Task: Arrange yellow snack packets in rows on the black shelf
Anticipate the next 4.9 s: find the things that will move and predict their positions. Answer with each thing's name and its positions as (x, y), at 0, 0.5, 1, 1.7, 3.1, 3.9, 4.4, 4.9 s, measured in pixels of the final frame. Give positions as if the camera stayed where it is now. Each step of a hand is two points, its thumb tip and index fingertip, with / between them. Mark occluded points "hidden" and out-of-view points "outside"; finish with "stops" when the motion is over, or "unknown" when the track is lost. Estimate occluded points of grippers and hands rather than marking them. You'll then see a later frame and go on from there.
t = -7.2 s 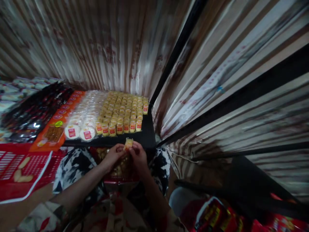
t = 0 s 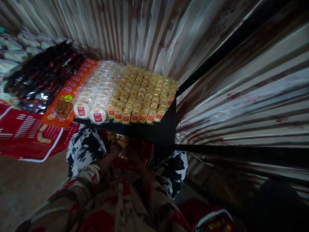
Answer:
yellow snack packet: hidden hidden (126, 147) (156, 140) (172, 107) (170, 106) (171, 105) hidden
right hand: (125, 151)/(123, 153) (128, 146)/(125, 147) (135, 153)/(135, 144) (158, 144)/(160, 136) (174, 110)/(178, 103) (171, 107)/(172, 102) (184, 102)/(179, 99) unknown

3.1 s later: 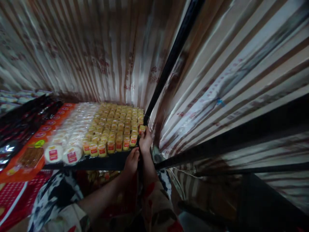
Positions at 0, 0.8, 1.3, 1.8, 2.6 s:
left hand: (138, 150)/(139, 149) (135, 152)/(139, 152) (130, 163)/(137, 160) stops
right hand: (143, 132)/(145, 126) (140, 130)/(142, 126) (149, 125)/(147, 122) unknown

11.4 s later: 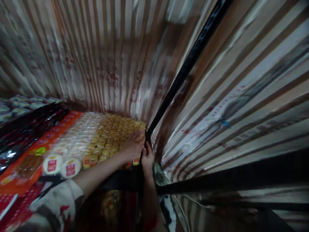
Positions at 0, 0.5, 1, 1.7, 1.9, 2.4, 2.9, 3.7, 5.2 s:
left hand: (143, 145)/(146, 139) (111, 184)/(117, 169) (99, 205)/(111, 189) (97, 194)/(101, 179) (93, 188)/(94, 172) (93, 183)/(95, 168) (103, 184)/(105, 169) (115, 178)/(116, 164) (126, 181)/(129, 170)
right hand: (145, 148)/(146, 142) (136, 161)/(142, 153) (132, 166)/(138, 155) (133, 168)/(136, 157) (131, 168)/(136, 156) (130, 168)/(136, 156) (130, 168)/(136, 156) (129, 169)/(136, 156) (131, 170)/(135, 157)

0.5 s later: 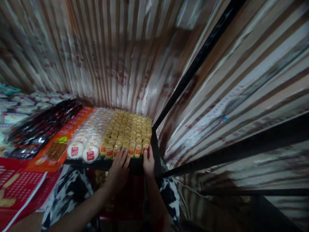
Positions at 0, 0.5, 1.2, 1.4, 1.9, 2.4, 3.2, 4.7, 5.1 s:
left hand: (126, 168)/(130, 157) (116, 184)/(125, 172) (115, 175)/(117, 163) (111, 170)/(111, 158) (111, 167)/(111, 155) (119, 168)/(120, 156) (128, 164)/(128, 153) (137, 166)/(139, 158) (141, 163)/(141, 156)
right hand: (146, 151)/(149, 144) (142, 154)/(146, 146) (142, 157)/(145, 148) (141, 156)/(145, 147) (140, 156)/(144, 147) (140, 156)/(144, 147) (139, 157)/(145, 147) (141, 158)/(144, 148) (145, 158)/(145, 149)

